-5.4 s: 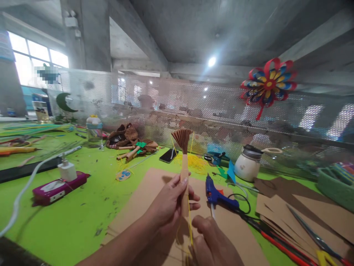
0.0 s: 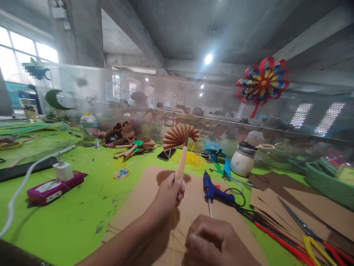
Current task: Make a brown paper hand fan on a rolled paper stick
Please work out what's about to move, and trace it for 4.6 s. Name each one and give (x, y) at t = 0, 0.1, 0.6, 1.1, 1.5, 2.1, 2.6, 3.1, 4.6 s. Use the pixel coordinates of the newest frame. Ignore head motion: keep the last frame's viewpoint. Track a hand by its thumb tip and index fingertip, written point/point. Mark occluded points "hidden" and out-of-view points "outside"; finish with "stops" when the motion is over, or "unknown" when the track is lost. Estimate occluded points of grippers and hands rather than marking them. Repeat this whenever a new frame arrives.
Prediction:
brown paper fan on rolled paper stick with yellow string: (184, 154) (185, 153) (195, 153) (197, 155) (201, 157) (195, 158) (198, 156) (205, 156) (200, 156)
left hand: (184, 179)/(182, 182) (185, 180)/(183, 183) (191, 188)/(188, 192) (193, 188)/(191, 191) (194, 189)/(192, 192) (192, 186)/(188, 186) (194, 185)/(190, 188) (199, 190)/(198, 193) (193, 189)/(195, 186)
right hand: (192, 235)/(194, 252) (199, 213)/(200, 225) (208, 144)/(209, 145) (217, 153)/(215, 156) (220, 161)/(218, 164) (221, 167)/(219, 171) (222, 160)/(223, 163) (215, 148)/(215, 157) (212, 162)/(211, 164)

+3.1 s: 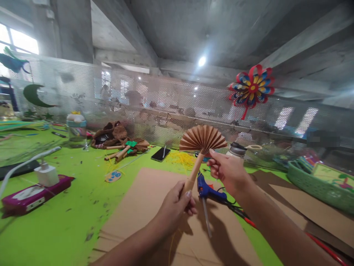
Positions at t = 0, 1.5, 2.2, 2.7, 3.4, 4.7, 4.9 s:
brown paper fan on rolled paper stick with yellow string: (200, 157) (195, 158) (198, 163) (196, 168) (196, 167) (208, 165) (207, 166)
left hand: (194, 191)/(192, 194) (188, 190)/(190, 188) (187, 198)/(191, 189) (188, 198)/(195, 193) (187, 196)/(191, 187) (198, 197)/(197, 194) (198, 196)/(196, 197)
right hand: (209, 150)/(209, 159) (207, 163)/(205, 166) (203, 157)/(202, 160) (200, 169)/(198, 176) (200, 174)/(201, 181) (228, 152)/(227, 151) (227, 155)/(227, 154)

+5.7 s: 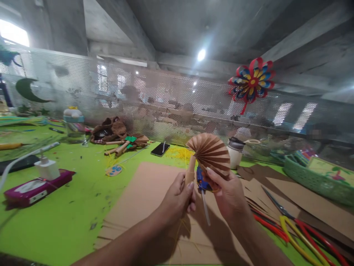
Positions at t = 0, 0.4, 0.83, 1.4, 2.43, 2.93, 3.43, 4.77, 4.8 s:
brown paper fan on rolled paper stick with yellow string: (199, 163) (201, 160) (204, 163) (201, 167) (181, 144) (177, 150) (191, 156) (184, 158) (184, 158)
left hand: (197, 183)/(194, 183) (199, 187)/(198, 186) (203, 190)/(200, 191) (200, 188)/(197, 192) (188, 150)/(187, 154) (183, 152)/(180, 158) (199, 166)/(194, 170) (184, 155)/(186, 152) (184, 156)/(186, 152)
right hand: (209, 169)/(211, 164) (220, 160)/(215, 160) (208, 164)/(206, 164) (197, 180)/(193, 181) (182, 196)/(176, 212) (174, 207)/(178, 231) (185, 191)/(180, 187) (192, 185)/(186, 192) (192, 185)/(186, 193)

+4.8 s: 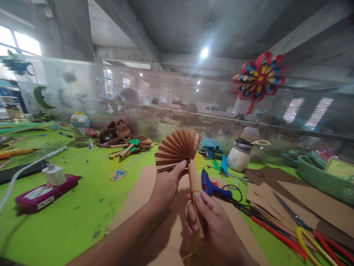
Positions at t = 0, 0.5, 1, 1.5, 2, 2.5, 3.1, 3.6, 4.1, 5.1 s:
brown paper fan on rolled paper stick with yellow string: (187, 164) (190, 163) (195, 165) (198, 164) (198, 165) (214, 179) (208, 172) (214, 178) (214, 180) (198, 165)
left hand: (187, 162)/(189, 158) (192, 166)/(194, 165) unknown
right hand: (196, 195)/(189, 202) (195, 194)/(187, 205) (196, 193)/(189, 207) (194, 192)/(186, 194) (201, 185)/(202, 204) (235, 165)/(229, 175) (224, 172)/(216, 175) (230, 175)/(226, 179) (226, 175)/(222, 180) (212, 177)/(206, 181)

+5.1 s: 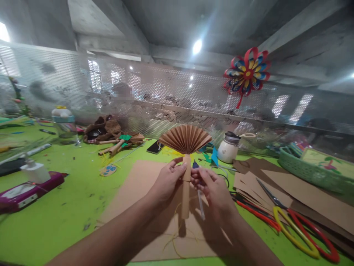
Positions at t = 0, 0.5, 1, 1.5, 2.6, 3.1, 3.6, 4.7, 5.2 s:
brown paper fan on rolled paper stick with yellow string: (186, 157) (182, 158) (184, 156) (176, 152) (178, 138) (173, 153) (172, 160) (181, 154) (179, 154)
blue hot glue gun: (196, 170) (196, 170) (196, 170) (196, 170) (196, 170) (203, 171) (217, 157) (201, 161) (202, 162)
left hand: (190, 165)/(188, 160) (184, 164)/(189, 169) (191, 168)/(190, 173) (184, 160)/(182, 163) (180, 149)/(181, 155) (177, 161)/(176, 166) (174, 166)/(174, 175) (183, 171)/(183, 164) (183, 172)/(184, 172)
right hand: (199, 167)/(195, 171) (180, 184)/(178, 192) (182, 182)/(178, 193) (172, 196)/(171, 197) (205, 183)/(198, 178) (211, 179)/(202, 170) (215, 163)/(214, 157) (207, 171)/(203, 179) (206, 172)/(203, 181)

